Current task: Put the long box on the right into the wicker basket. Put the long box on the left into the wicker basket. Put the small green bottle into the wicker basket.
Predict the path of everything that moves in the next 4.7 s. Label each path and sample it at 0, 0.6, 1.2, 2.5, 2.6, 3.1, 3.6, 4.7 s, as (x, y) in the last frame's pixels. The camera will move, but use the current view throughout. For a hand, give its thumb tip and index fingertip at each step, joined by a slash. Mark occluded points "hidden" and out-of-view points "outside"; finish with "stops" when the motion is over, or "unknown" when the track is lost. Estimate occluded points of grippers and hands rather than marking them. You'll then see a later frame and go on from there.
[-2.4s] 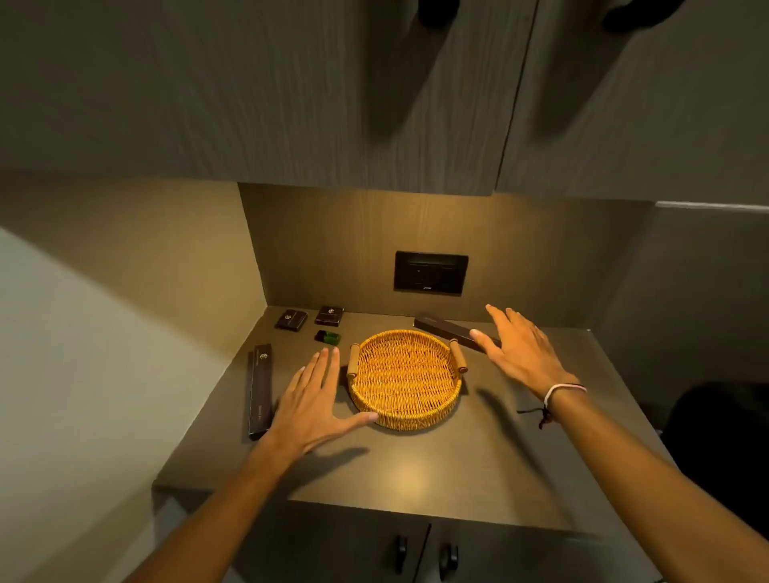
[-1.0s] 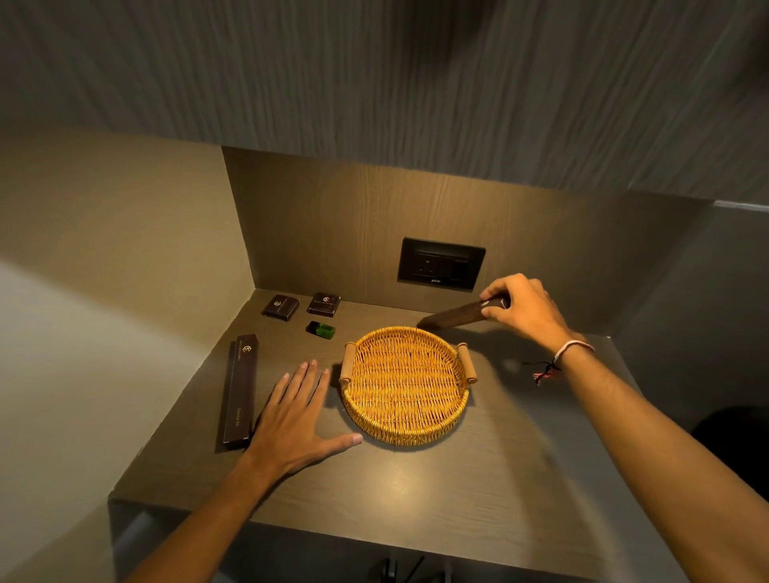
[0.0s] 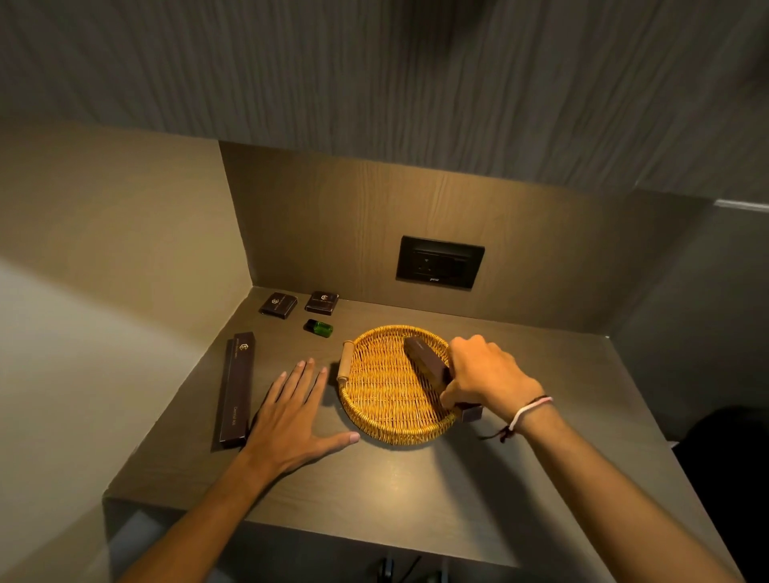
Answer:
long dark brown box: (437, 373) (442, 363) (448, 369) (459, 367) stops
long dark brown box: (237, 387) (237, 387) (237, 387) (237, 398) (236, 391) (365, 320) (418, 392) (404, 400)
left hand: (353, 435)/(323, 363) (353, 433)/(324, 362) (352, 434)/(323, 364) (258, 370)/(236, 359) (248, 382)/(219, 375) (341, 330)/(357, 308) (388, 368)/(406, 359) (307, 341)/(329, 319)
right hand: (442, 401)/(453, 365) (470, 385)/(465, 355) (448, 385)/(457, 354) (510, 381)/(511, 359) stops

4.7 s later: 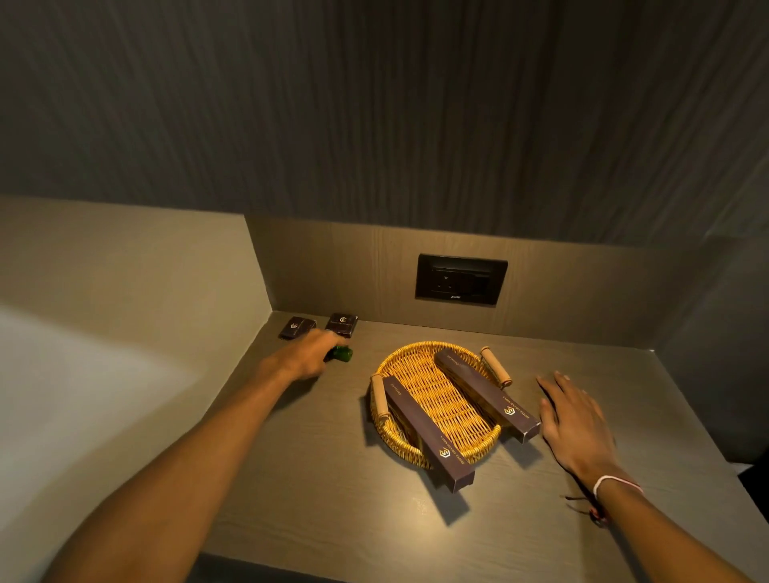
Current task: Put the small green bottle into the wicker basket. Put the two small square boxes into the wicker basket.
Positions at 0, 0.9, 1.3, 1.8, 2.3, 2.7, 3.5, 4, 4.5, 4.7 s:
small green bottle: (340, 353) (412, 351) stops
small square brown box: (341, 323) (341, 323) (341, 323) (347, 323) (354, 322) (361, 324) (472, 425) (465, 429) stops
small square brown box: (297, 327) (297, 327) (297, 327) (297, 327) (297, 327) (297, 327) (297, 327) (297, 327) (307, 328) (313, 328)
left hand: (326, 367)/(347, 342) (410, 347)/(419, 339) (408, 351)/(420, 339) (361, 330)/(368, 308) (358, 337)/(350, 329) (359, 337)/(354, 318) (466, 443)/(465, 415) (434, 372)/(432, 369) (314, 342)/(309, 327) (315, 338)/(312, 329)
right hand: (543, 402)/(542, 379) (544, 401)/(544, 377) (543, 399)/(542, 376) (511, 414)/(538, 371) (509, 411)/(536, 370) (509, 411)/(535, 370) (508, 422)/(534, 372) (512, 424)/(537, 371) stops

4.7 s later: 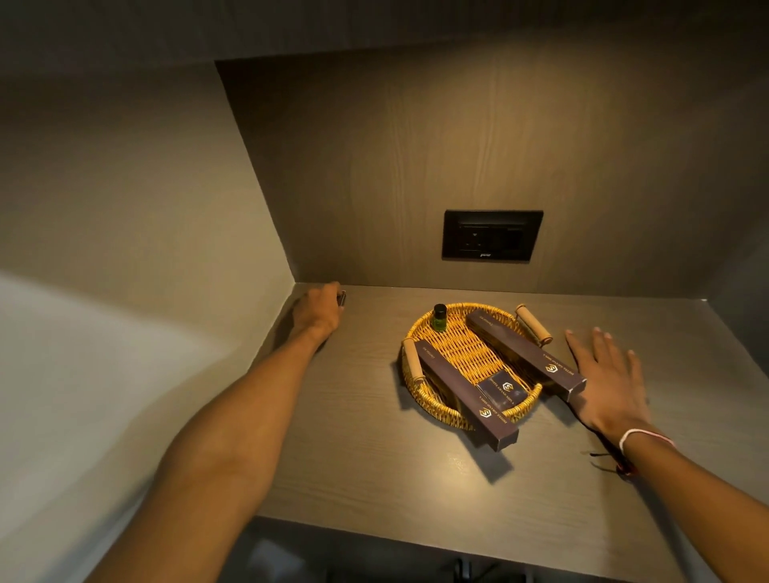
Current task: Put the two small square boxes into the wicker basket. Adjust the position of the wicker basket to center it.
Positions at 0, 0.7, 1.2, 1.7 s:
small square brown box: (339, 297) (489, 337) (487, 366) (479, 364)
left hand: (341, 307)/(337, 298) (483, 354)/(496, 323) (491, 369)/(489, 353) (428, 358)/(408, 345)
right hand: (554, 387)/(576, 327) (551, 382)/(575, 327) (549, 379)/(573, 330) (529, 302)/(528, 301)

